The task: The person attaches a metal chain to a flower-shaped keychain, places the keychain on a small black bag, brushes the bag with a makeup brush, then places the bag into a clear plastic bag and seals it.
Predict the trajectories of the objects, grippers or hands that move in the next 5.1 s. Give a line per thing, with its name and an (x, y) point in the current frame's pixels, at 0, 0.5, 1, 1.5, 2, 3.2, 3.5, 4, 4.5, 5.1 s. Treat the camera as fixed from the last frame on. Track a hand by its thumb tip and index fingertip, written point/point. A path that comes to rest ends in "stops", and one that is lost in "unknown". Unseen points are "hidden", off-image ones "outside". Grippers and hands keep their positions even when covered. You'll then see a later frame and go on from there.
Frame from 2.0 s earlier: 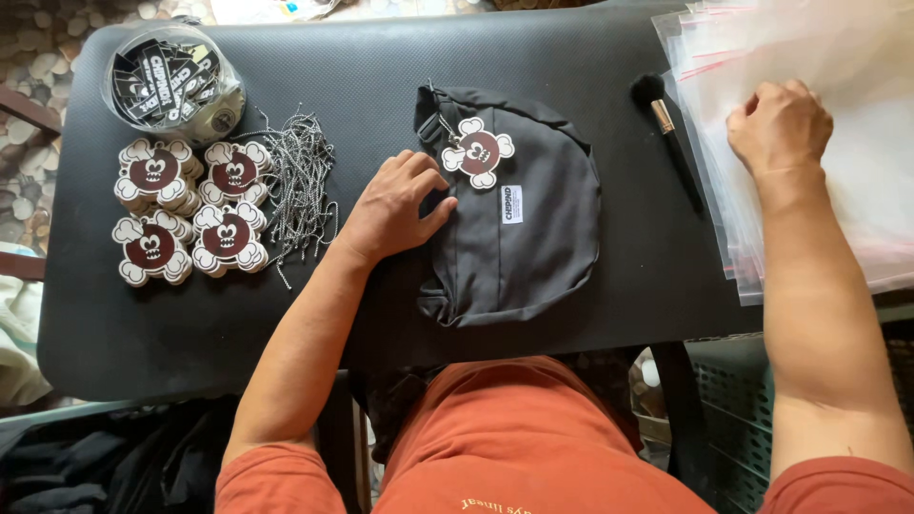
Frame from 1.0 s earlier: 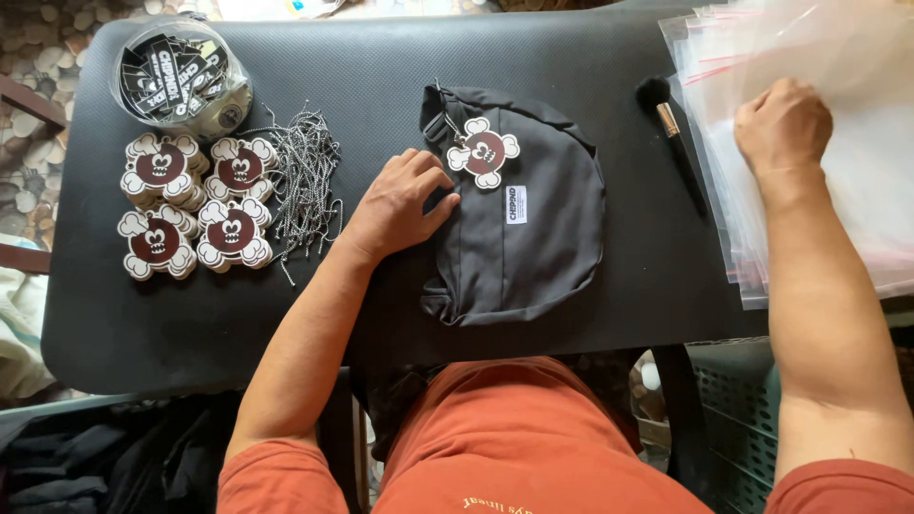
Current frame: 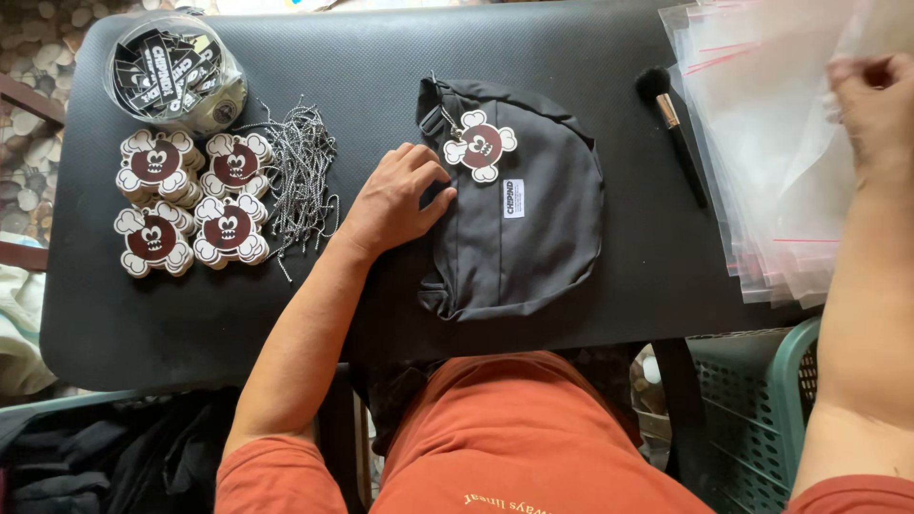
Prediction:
small black bag with flower-shaped tag: (513, 201) (513, 201) (513, 201) (504, 220) (548, 261) (550, 263) (551, 264) (549, 264) (553, 266) (559, 265)
clear plastic zip bag: (861, 136) (711, 118) (499, 93) (474, 67) (478, 73) (480, 83) (493, 87) (494, 87) (464, 63) (460, 65)
left hand: (455, 191)/(443, 183) (461, 178)/(452, 173) (486, 141)/(483, 137) (419, 83)/(407, 81) (427, 120)/(366, 58) (443, 68)/(431, 51) (422, 22)/(433, 34) (440, 42)/(366, 20) (507, 123)/(495, 131) (460, 112)/(465, 118)

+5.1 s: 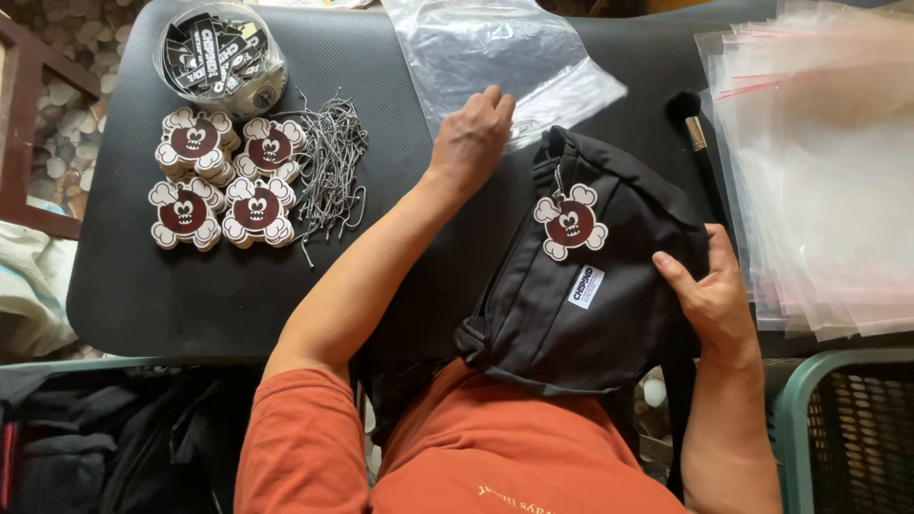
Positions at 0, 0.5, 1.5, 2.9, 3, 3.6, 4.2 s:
small black bag with flower-shaped tag: (583, 271) (581, 274) (542, 203) (547, 203) (547, 203) (543, 143) (541, 132)
clear plastic zip bag: (500, 69) (504, 76) (528, 74) (545, 106) (545, 105) (541, 99) (542, 106)
left hand: (494, 114)/(499, 121) (534, 128)/(513, 129) (542, 161)/(535, 162) (458, 211)/(455, 212) (457, 211)/(456, 212) (455, 208)/(459, 206) (454, 207)/(459, 205)
right hand: (661, 254)/(680, 240) (653, 250)/(669, 236) (623, 209)/(644, 172) (535, 349)/(534, 281) (530, 337)/(526, 284) (552, 247)/(554, 238) (551, 218)/(558, 214)

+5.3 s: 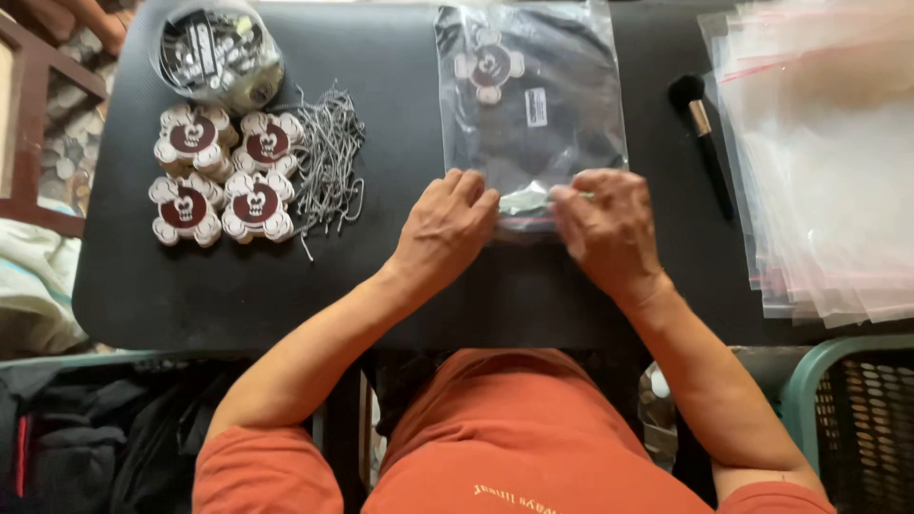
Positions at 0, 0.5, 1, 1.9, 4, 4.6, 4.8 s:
black rectangular logo sticker: hidden hidden hidden hidden hidden (534, 263) (547, 249)
left hand: (493, 207)/(485, 208) (496, 227)/(484, 213) (472, 225)/(480, 219) (506, 235)/(505, 182) (261, 46)/(247, 50) (511, 282)/(506, 281) (526, 271)/(530, 266)
right hand: (555, 205)/(554, 196) (611, 207)/(608, 187) (632, 225)/(615, 204) (556, 238)/(564, 187) (556, 255)/(572, 207) (571, 229)/(577, 225) (574, 218)/(583, 217)

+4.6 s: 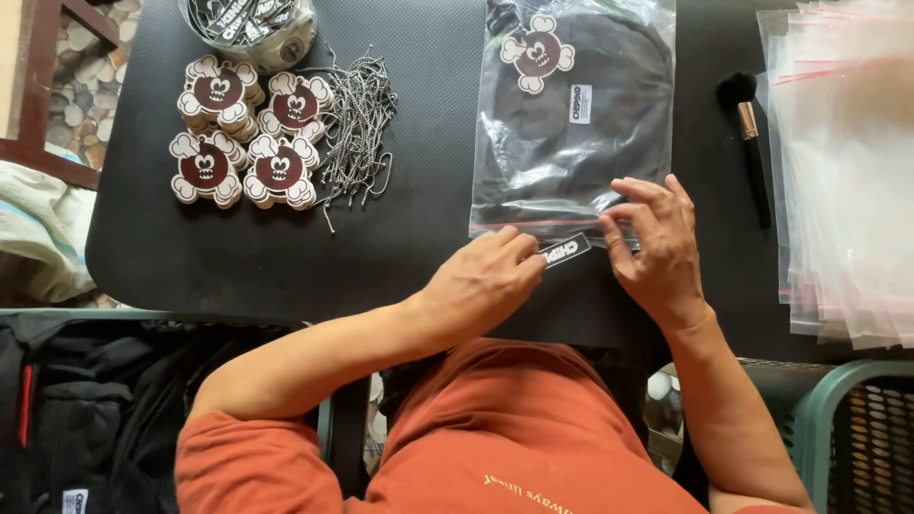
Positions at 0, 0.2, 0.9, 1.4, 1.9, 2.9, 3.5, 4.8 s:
black rectangular logo sticker: (563, 251) (579, 238) (600, 164) (583, 128) stops
left hand: (535, 269)/(530, 267) (553, 258)/(556, 254) (580, 195)/(597, 165) (581, 230)/(588, 182) (507, 231)/(507, 208) (559, 225)/(555, 230) stops
right hand: (601, 219)/(608, 216) (608, 209)/(616, 208) (608, 197)/(617, 197) (594, 236)/(612, 197) (652, 227)/(662, 197) (638, 246)/(633, 235) (643, 255)/(630, 240) (649, 258)/(638, 244)

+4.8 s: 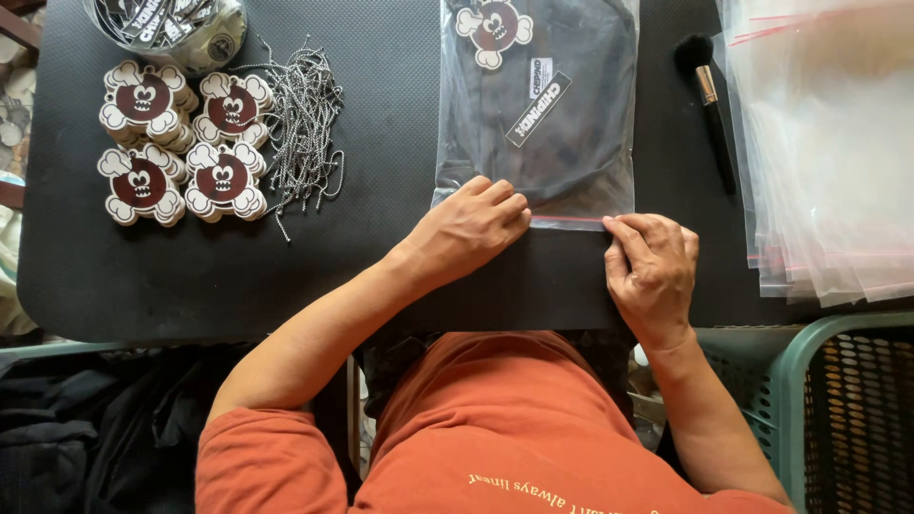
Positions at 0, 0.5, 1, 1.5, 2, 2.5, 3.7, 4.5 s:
right hand: (617, 237)/(605, 225) (619, 238)/(603, 223) (624, 240)/(606, 223) (635, 239)/(622, 215) (629, 243)/(609, 224) (623, 246)/(602, 222) (604, 250)/(584, 221) (585, 247)/(567, 216)

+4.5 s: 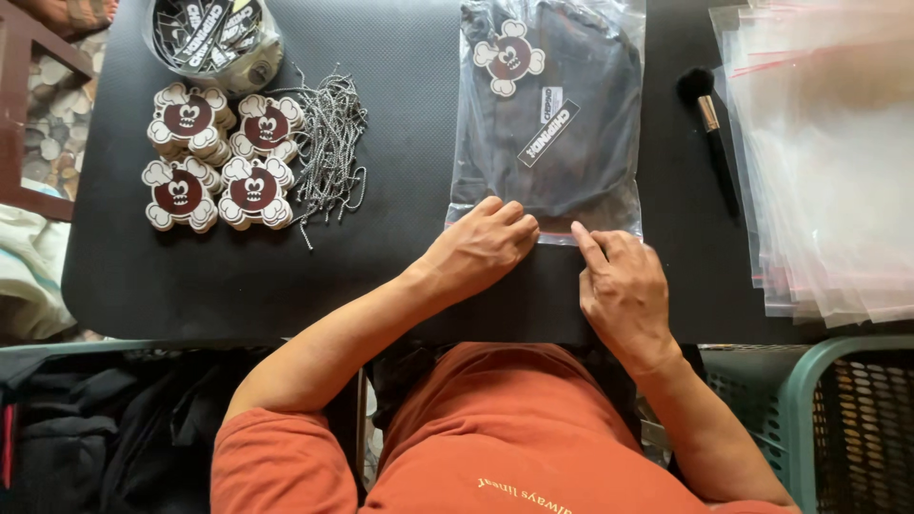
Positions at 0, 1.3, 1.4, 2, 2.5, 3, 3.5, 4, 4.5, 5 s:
left hand: (526, 237)/(526, 240) (530, 241)/(531, 242) (530, 242)/(532, 242) (550, 245)/(557, 228) (613, 237)/(611, 237) (613, 234)/(607, 238) (613, 237)/(607, 238) (617, 236)/(606, 240) (613, 234)/(605, 237) (614, 230)/(610, 231)
right hand: (592, 263)/(575, 233) (620, 244)/(630, 216) (635, 236)/(654, 211) (638, 229)/(645, 199) (646, 228)/(649, 218) (634, 237)/(635, 229) (627, 240)/(628, 235) (622, 240)/(625, 235) (641, 236)/(635, 226) (642, 236)/(642, 233)

